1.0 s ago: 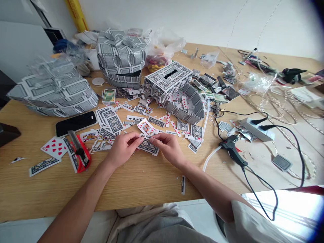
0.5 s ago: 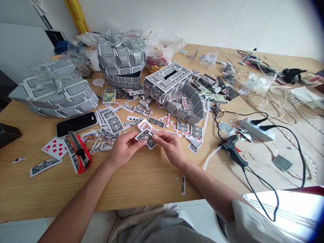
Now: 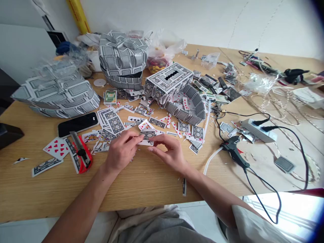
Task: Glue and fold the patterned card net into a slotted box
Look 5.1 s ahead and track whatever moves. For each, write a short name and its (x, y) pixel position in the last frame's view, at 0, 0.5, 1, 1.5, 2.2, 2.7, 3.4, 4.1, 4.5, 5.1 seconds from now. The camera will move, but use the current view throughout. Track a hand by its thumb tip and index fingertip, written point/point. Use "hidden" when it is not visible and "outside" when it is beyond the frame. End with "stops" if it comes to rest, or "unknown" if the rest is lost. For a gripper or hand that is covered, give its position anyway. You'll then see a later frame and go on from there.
black-and-white patterned spade playing card: (147, 138) (147, 132) (150, 138) (148, 142) (148, 143) (147, 146) (148, 149) (149, 146) (144, 143) (147, 139)
left hand: (138, 139)/(144, 137) (142, 142)/(143, 134) (146, 142)/(142, 136) (147, 142)/(144, 143) (146, 140)/(143, 144) (146, 141)/(145, 140) (145, 139)/(145, 142) (148, 142)/(147, 143) (142, 134)/(141, 139) (145, 138)/(143, 132)
right hand: (148, 149)/(148, 140) (153, 141)/(153, 139) (153, 138)/(153, 132) (152, 140)/(153, 136) (152, 141)/(155, 139) (151, 143)/(153, 137) (152, 142)/(152, 141) (151, 141)/(151, 143) (150, 144)/(148, 138) (152, 139)/(152, 135)

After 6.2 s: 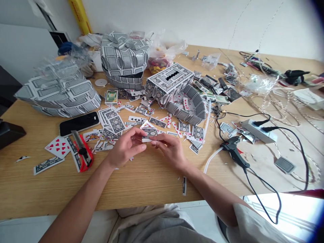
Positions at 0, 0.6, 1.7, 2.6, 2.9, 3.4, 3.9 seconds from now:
black-and-white patterned spade playing card: (149, 136) (150, 140) (151, 139) (146, 141) (147, 145) (150, 139) (149, 145)
left hand: (147, 144)/(146, 137) (148, 144)/(148, 141) (149, 147)/(150, 144) (144, 139)/(141, 133) (147, 141)/(143, 134) (148, 143)/(145, 135) (146, 140)/(146, 139)
right hand: (152, 143)/(149, 140) (154, 139)/(154, 129) (155, 137)/(156, 127) (153, 140)/(154, 138) (148, 147)/(151, 141) (152, 140)/(153, 136) (152, 142)/(152, 138)

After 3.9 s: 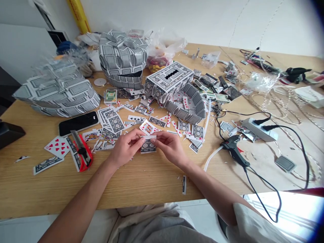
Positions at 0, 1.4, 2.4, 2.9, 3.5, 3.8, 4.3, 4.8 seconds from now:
left hand: (146, 139)/(146, 138) (148, 141)/(147, 143) (148, 140)/(147, 144) (145, 136)/(144, 140) (153, 150)/(149, 131) (154, 150)/(154, 129) (151, 148)/(155, 131) (150, 146)/(151, 133)
right hand: (151, 142)/(151, 138) (151, 142)/(149, 141) (149, 142)/(149, 144) (150, 140)/(150, 141) (152, 138)/(153, 142) (153, 139)/(155, 140) (150, 145)/(154, 147) (148, 147)/(152, 139)

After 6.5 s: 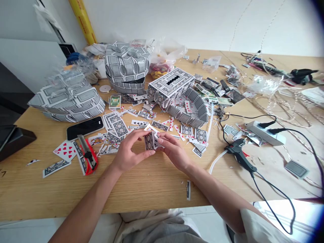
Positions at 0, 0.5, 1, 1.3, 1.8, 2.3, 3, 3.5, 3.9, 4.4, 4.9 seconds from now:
black-and-white patterned spade playing card: (152, 140) (155, 139) (154, 139) (152, 141) (155, 143) (155, 143) (154, 147) (153, 147) (152, 143) stops
left hand: (153, 151)/(151, 133) (151, 148)/(149, 130) (152, 148)/(150, 131) (153, 151)/(151, 134) (149, 151)/(155, 137) (148, 146)/(154, 136) (149, 146)/(149, 146) (153, 150)/(152, 142) (152, 151)/(151, 139) (149, 145)/(152, 134) (149, 147)/(154, 135)

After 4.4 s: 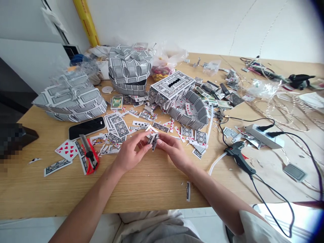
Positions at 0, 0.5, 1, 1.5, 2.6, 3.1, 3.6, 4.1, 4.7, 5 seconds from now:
left hand: (150, 145)/(153, 134) (150, 147)/(155, 136) (152, 147)/(154, 138) (152, 145)/(152, 144) (152, 145)/(152, 145) (152, 145)/(150, 149) (152, 143)/(151, 147) (152, 145)/(149, 151) (152, 146)/(150, 148) (152, 145)/(149, 148)
right hand: (157, 142)/(153, 136) (155, 144)/(155, 136) (154, 144)/(157, 136) (154, 145)/(159, 139) (154, 143)/(159, 139) (153, 144)/(159, 140) (153, 144)/(156, 135) (154, 142)/(155, 138) (153, 144)/(154, 136) (153, 145)/(153, 135)

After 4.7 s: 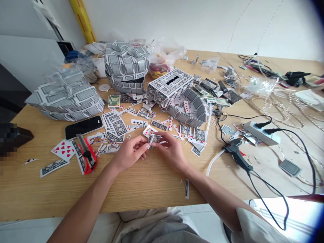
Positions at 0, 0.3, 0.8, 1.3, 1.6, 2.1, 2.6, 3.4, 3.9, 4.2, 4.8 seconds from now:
right hand: (152, 143)/(153, 135) (152, 144)/(152, 133) (151, 146)/(151, 133) (151, 146)/(151, 132) (152, 144)/(152, 132) (152, 144)/(153, 130) (153, 143)/(152, 131) (152, 146)/(152, 140) (152, 150)/(152, 142) (151, 150)/(152, 143) (152, 147)/(154, 141)

